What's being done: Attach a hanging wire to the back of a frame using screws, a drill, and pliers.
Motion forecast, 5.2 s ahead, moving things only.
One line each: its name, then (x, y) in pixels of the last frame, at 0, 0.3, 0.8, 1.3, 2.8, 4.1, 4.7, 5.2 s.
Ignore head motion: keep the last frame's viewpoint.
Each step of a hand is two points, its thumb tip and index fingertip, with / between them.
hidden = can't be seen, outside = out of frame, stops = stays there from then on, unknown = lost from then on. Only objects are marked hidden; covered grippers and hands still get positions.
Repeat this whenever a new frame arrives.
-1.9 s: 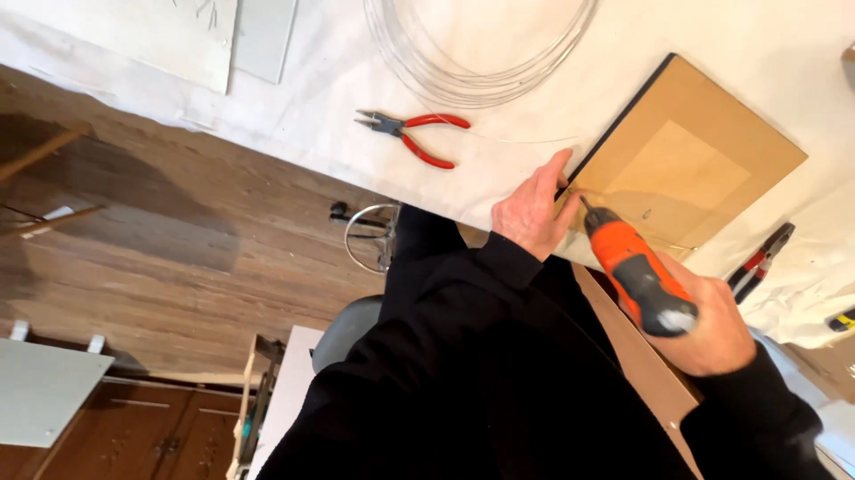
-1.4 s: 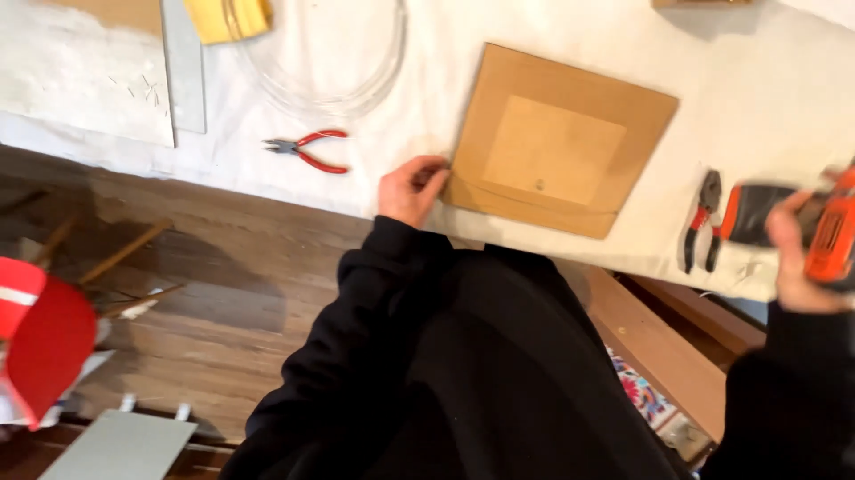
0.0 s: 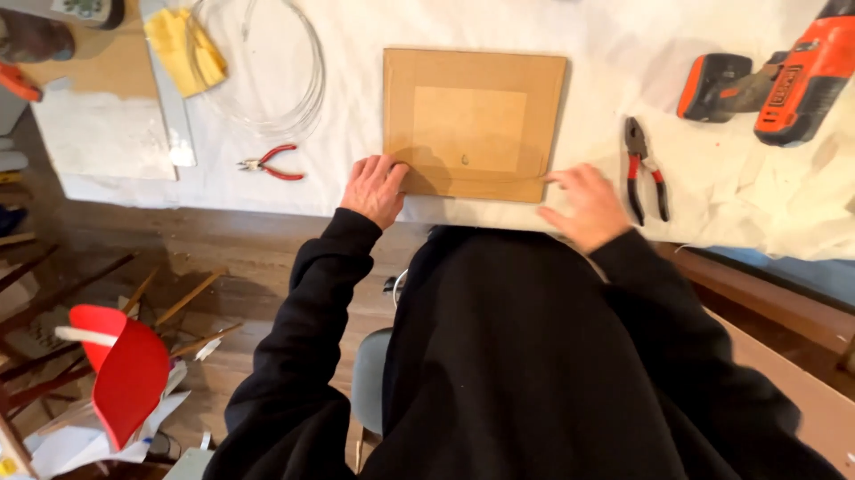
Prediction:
black picture frame with brown back and hanging wire: (470, 127) (471, 129) (476, 112) (481, 124) outside outside outside outside
left hand: (399, 195)/(405, 167) (394, 198)/(398, 172) (394, 188)/(393, 157) (429, 153)/(391, 117) (658, 0)/outside (628, 61)/(644, 5) (627, 62)/(643, 5) (604, 82)/(616, 39)
right hand: (550, 207)/(559, 180) (525, 213)/(529, 183) (479, 222)/(469, 192) (529, 165)/(562, 137) unknown

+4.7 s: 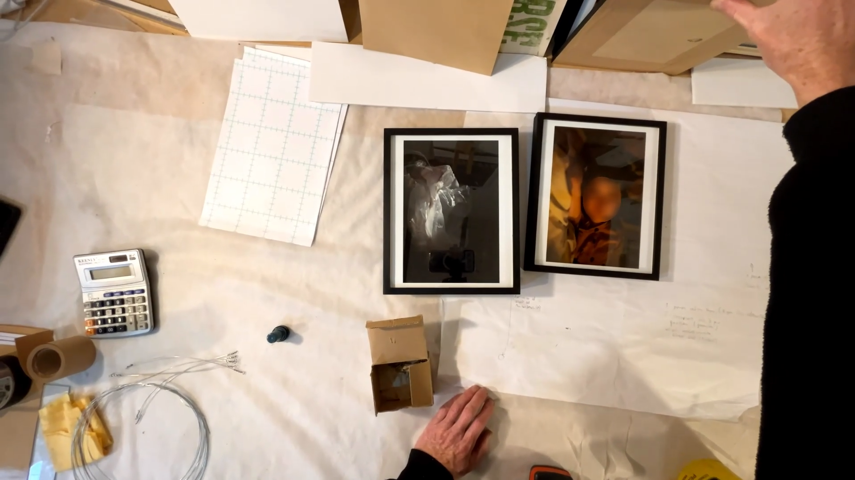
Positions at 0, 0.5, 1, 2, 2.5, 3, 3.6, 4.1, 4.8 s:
black picture frame with brown back and hanging wire: (655, 32) (625, 24) (593, 40) (593, 40) (593, 40) (593, 40) (593, 40) hidden hidden
black picture frame with orange-toned portrait: (596, 196) (596, 196) (596, 196) (611, 194) (671, 192) (658, 384) outside outside outside
left hand: (487, 437)/(488, 401) (480, 434)/(482, 404) (479, 429)/(480, 404) (590, 202)/(537, 176) (597, 222)/(580, 211) (492, 421)/(531, 418) outside outside outside
right hand: (729, 17)/(759, 13) outside unknown

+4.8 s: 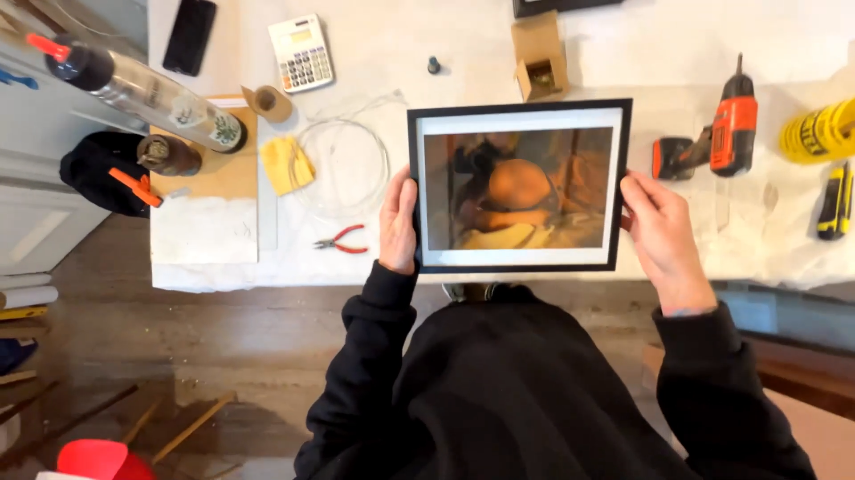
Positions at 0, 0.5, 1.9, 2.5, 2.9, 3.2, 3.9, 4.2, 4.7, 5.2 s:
black picture frame with orange-toned portrait: (517, 187) (516, 184) (498, 187) stops
small dark teal stamp: (434, 65) (434, 65) (434, 65) (503, 193) (492, 240) (488, 242) (531, 211) (500, 211) (496, 212) (529, 194)
small black stamp cap: hidden hidden hidden hidden (485, 240) (483, 241) (450, 254) (443, 262) (445, 262) (462, 245)
left hand: (408, 185)/(420, 167) (436, 189)/(425, 167) (441, 138)/(416, 116) (505, 197)/(503, 173) (490, 249)/(481, 229) (482, 255)/(478, 238) (453, 264)/(444, 250) (448, 269)/(439, 255) (449, 271)/(441, 256) (462, 259)/(455, 243)
right hand: (625, 186)/(611, 175) (608, 184)/(612, 163) (564, 199)/(567, 178) (510, 198)/(517, 176) (495, 236)/(493, 225) (497, 237)/(494, 231) (530, 210)/(529, 208) (497, 216)/(500, 206) (494, 217)/(495, 208) (522, 206)/(523, 194)

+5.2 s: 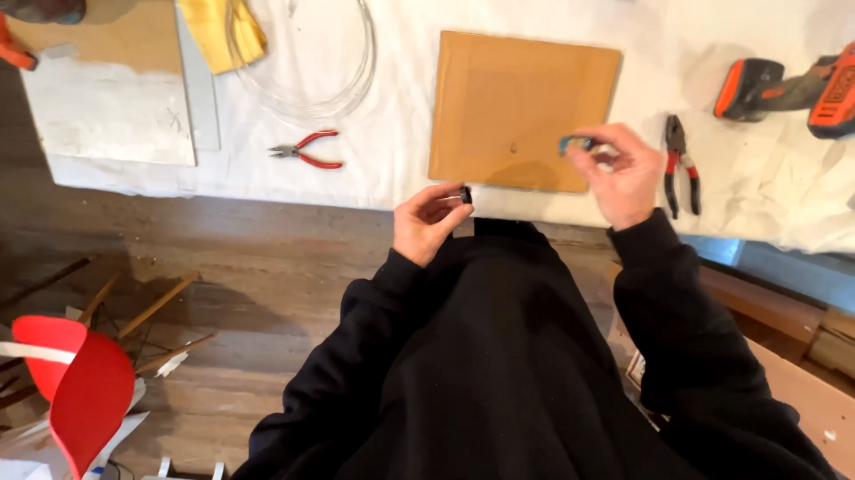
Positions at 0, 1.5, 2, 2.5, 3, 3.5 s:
small dark teal stamp: (576, 144) outside outside stops
left hand: (464, 215)/(458, 190) outside (517, 202)/(505, 131) (525, 206)/(513, 120) (530, 211)/(516, 127) (528, 211)/(517, 129)
right hand: (561, 159)/(566, 141) (559, 142)/(556, 125) (536, 178)/(563, 109) (528, 208)/(568, 128) (528, 215)/(570, 134) (529, 217)/(572, 136)

